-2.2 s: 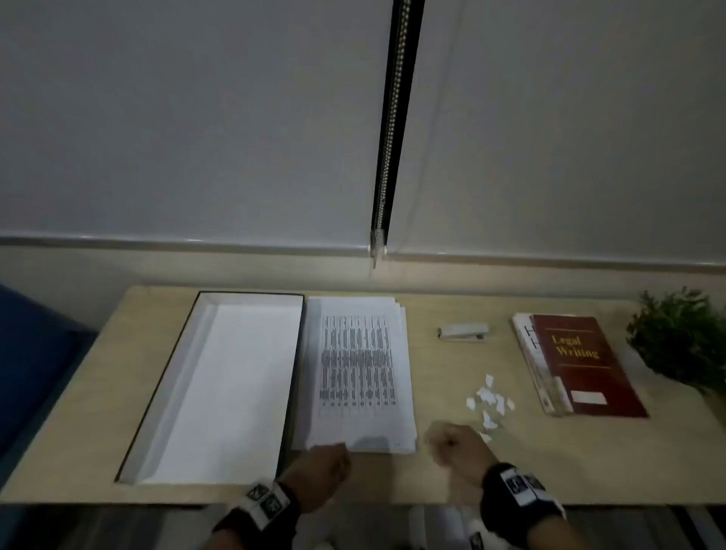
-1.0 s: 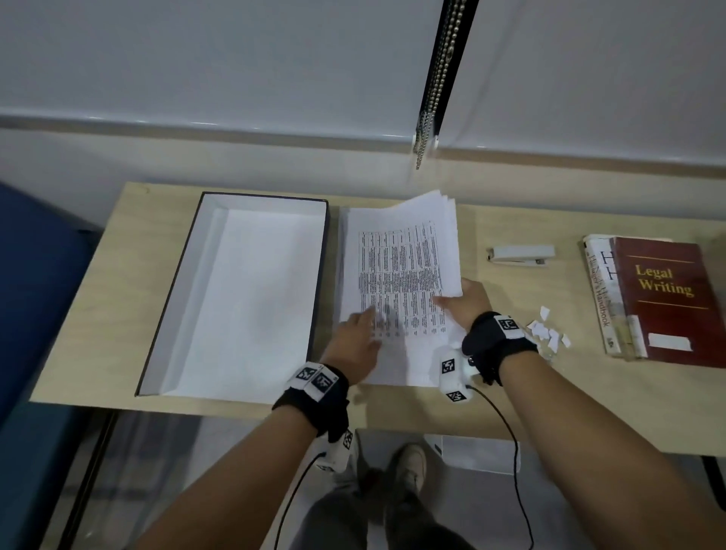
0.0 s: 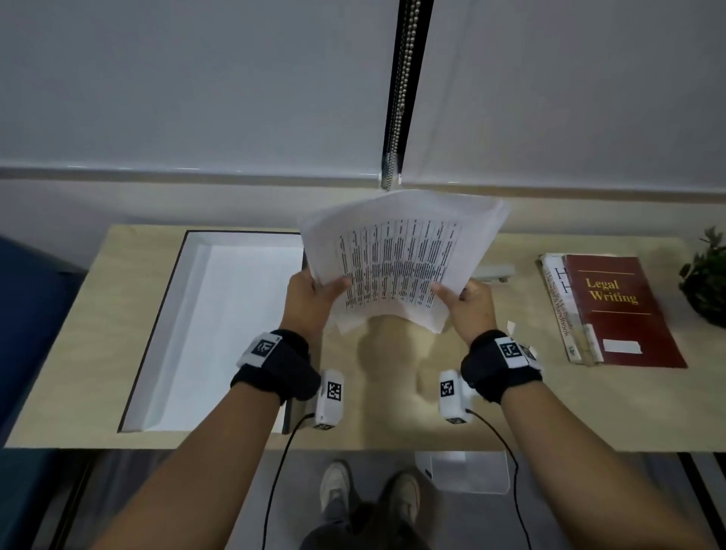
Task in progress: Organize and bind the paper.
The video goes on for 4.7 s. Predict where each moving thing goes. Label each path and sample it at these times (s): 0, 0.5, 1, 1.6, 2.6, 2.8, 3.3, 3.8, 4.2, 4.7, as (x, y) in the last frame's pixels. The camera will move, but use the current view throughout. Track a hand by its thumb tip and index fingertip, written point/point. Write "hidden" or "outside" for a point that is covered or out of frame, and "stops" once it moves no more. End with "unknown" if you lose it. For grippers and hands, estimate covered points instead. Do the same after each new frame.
stack of printed papers: (397, 259) (393, 247) (391, 245) (406, 253) (397, 279) (401, 268) (398, 262) (413, 243) (417, 256) (409, 266)
left hand: (349, 278)/(346, 264) (339, 255)/(342, 251) (357, 286)/(352, 296) (332, 261)/(331, 250) (332, 288)/(330, 278) (332, 285)/(332, 275) (334, 247)/(326, 244) (410, 172)/(412, 169) (360, 200)/(337, 163) (349, 232)/(337, 176)
right hand: (435, 285)/(433, 275) (445, 277)/(448, 277) (457, 282)/(453, 266) (484, 260)/(482, 250) (465, 283)/(469, 274) (466, 281)/(473, 273) (494, 263)/(508, 241) (449, 204)/(438, 203) (468, 245)/(464, 227) (469, 246)/(497, 201)

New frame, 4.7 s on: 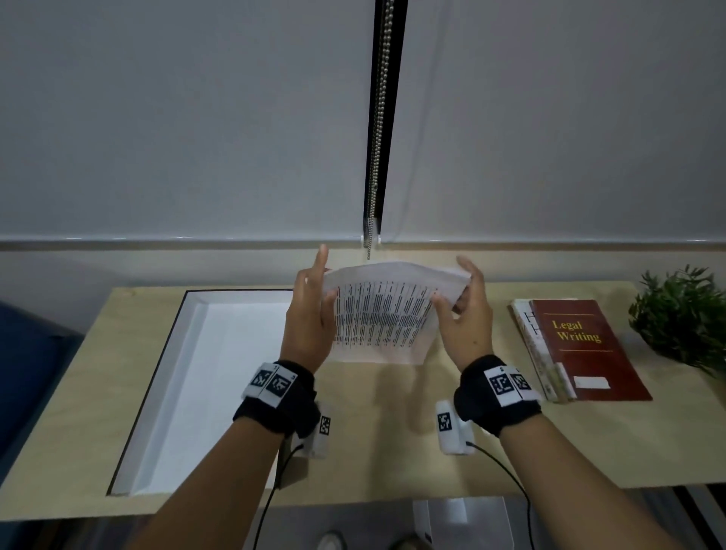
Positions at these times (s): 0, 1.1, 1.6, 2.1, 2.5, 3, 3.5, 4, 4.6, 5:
stack of printed papers: (383, 313) (380, 298) (371, 304) (343, 364) (355, 372) (375, 386) (378, 397) (381, 397) (369, 410) (354, 417)
white stapler: hidden hidden hidden (443, 320) (471, 255) (416, 263) (459, 271) (460, 264) (449, 299) (462, 313)
left hand: (335, 286)/(323, 244) (343, 277)/(349, 273) (337, 284)/(341, 283) (314, 323)/(298, 341) (325, 326)/(324, 334) (346, 338)/(340, 350) (344, 345)/(347, 353) (349, 345)/(350, 353) (337, 368)/(337, 378) (317, 378)/(310, 397)
right hand: (438, 295)/(457, 258) (420, 278)/(420, 266) (411, 290)/(407, 275) (453, 326)/(442, 317) (485, 241)/(490, 247) (429, 243)/(436, 245) (452, 225)/(460, 247) (473, 224)/(477, 238) (452, 273)/(472, 274) (463, 312)/(479, 311)

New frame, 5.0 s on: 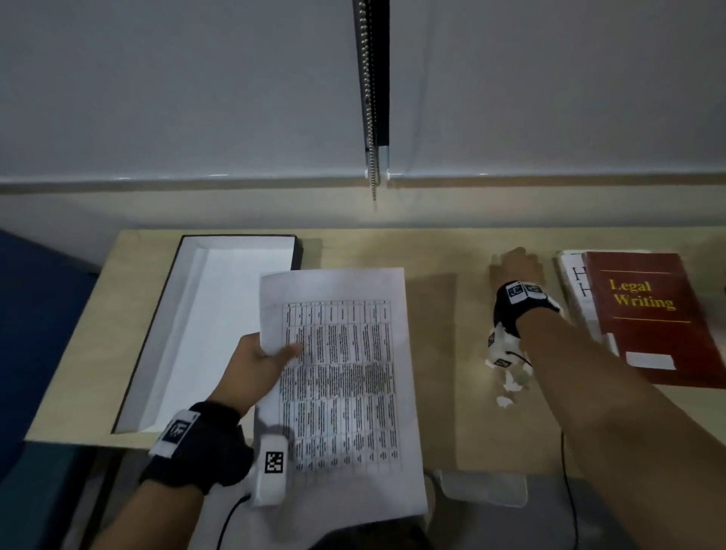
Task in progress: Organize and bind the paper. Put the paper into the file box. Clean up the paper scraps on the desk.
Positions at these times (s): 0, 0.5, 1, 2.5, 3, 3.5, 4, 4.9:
stack of printed papers: (340, 386) (200, 354) (142, 337) hidden hidden hidden (362, 401) (362, 401)
white stapler: (488, 268) (506, 284) stops
white plastic bin: (481, 488) (481, 488) (481, 488) (481, 488) (501, 483) (526, 477) (536, 500) (536, 498)
white paper scraps: (509, 386) (509, 386) (509, 386) (509, 386) (509, 386) (509, 386) (520, 371) (543, 357)
left hand: (300, 342)/(291, 362) (198, 299)/(203, 289) (139, 348)/(161, 321) unknown
right hand: (492, 265)/(514, 263) (320, 354)/(313, 339) (249, 344)/(261, 321) unknown

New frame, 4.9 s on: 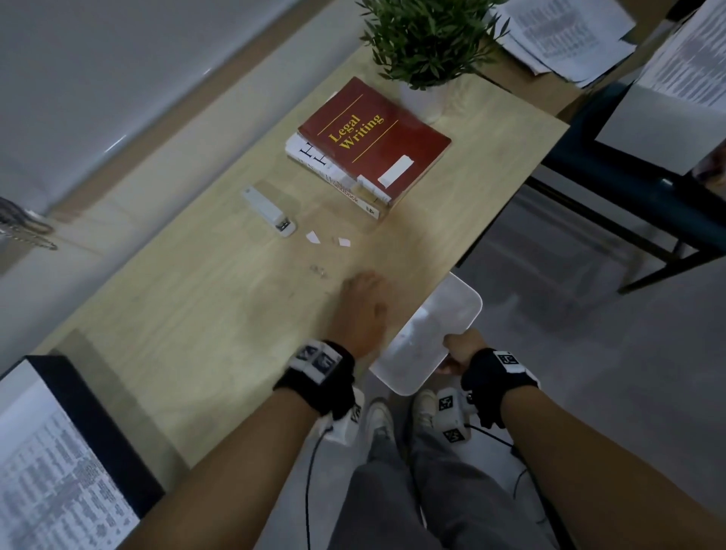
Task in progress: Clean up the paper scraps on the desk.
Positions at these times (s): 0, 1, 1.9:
white plastic bin: (428, 335) (432, 333) (451, 319)
white paper scraps: (329, 240) (355, 313) hidden
left hand: (378, 303)/(383, 281) (350, 304)/(333, 277) (457, 350)/(418, 310)

